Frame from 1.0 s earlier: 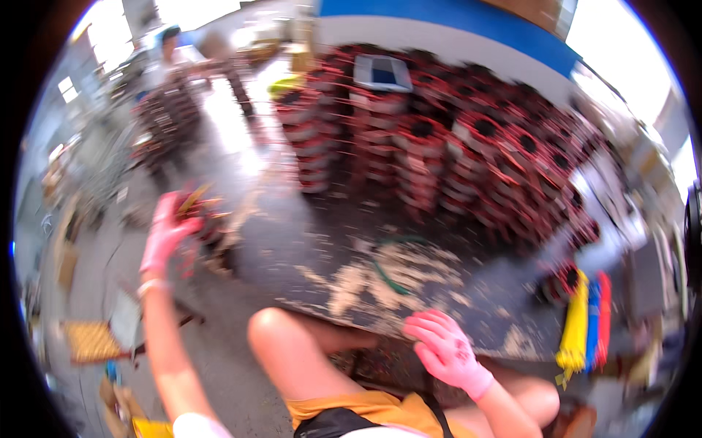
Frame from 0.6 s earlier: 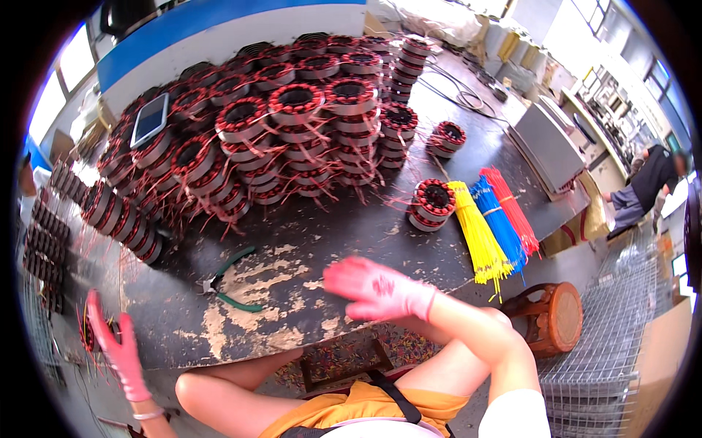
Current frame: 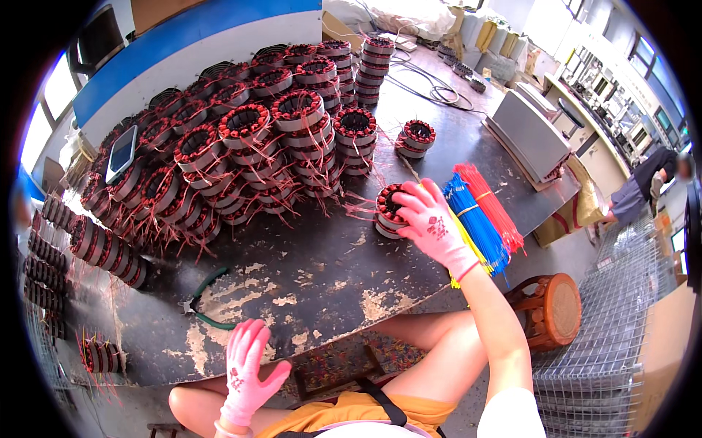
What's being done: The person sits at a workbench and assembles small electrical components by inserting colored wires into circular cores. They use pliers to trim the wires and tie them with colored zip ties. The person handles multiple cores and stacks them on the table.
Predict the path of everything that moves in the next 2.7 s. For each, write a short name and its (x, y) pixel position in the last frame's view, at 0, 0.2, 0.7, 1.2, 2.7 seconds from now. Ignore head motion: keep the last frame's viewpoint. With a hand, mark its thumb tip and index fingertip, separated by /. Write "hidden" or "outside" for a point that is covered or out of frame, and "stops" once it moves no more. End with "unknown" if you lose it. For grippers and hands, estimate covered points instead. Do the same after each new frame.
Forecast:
copper-wound stator core: (396, 205) (336, 276) (316, 301) (287, 323) (286, 345)
yellow wire: hidden hidden hidden (490, 239) (265, 342)
left hand: (280, 366)/(264, 332) (307, 368)/(295, 337) (330, 326)/(322, 300) (283, 354)/(288, 339) (283, 332)/(282, 319)
right hand: (399, 237)/(399, 218) (340, 308)/(346, 294) (465, 288)/(474, 291) (499, 289)/(499, 289) (322, 355)/(325, 351)

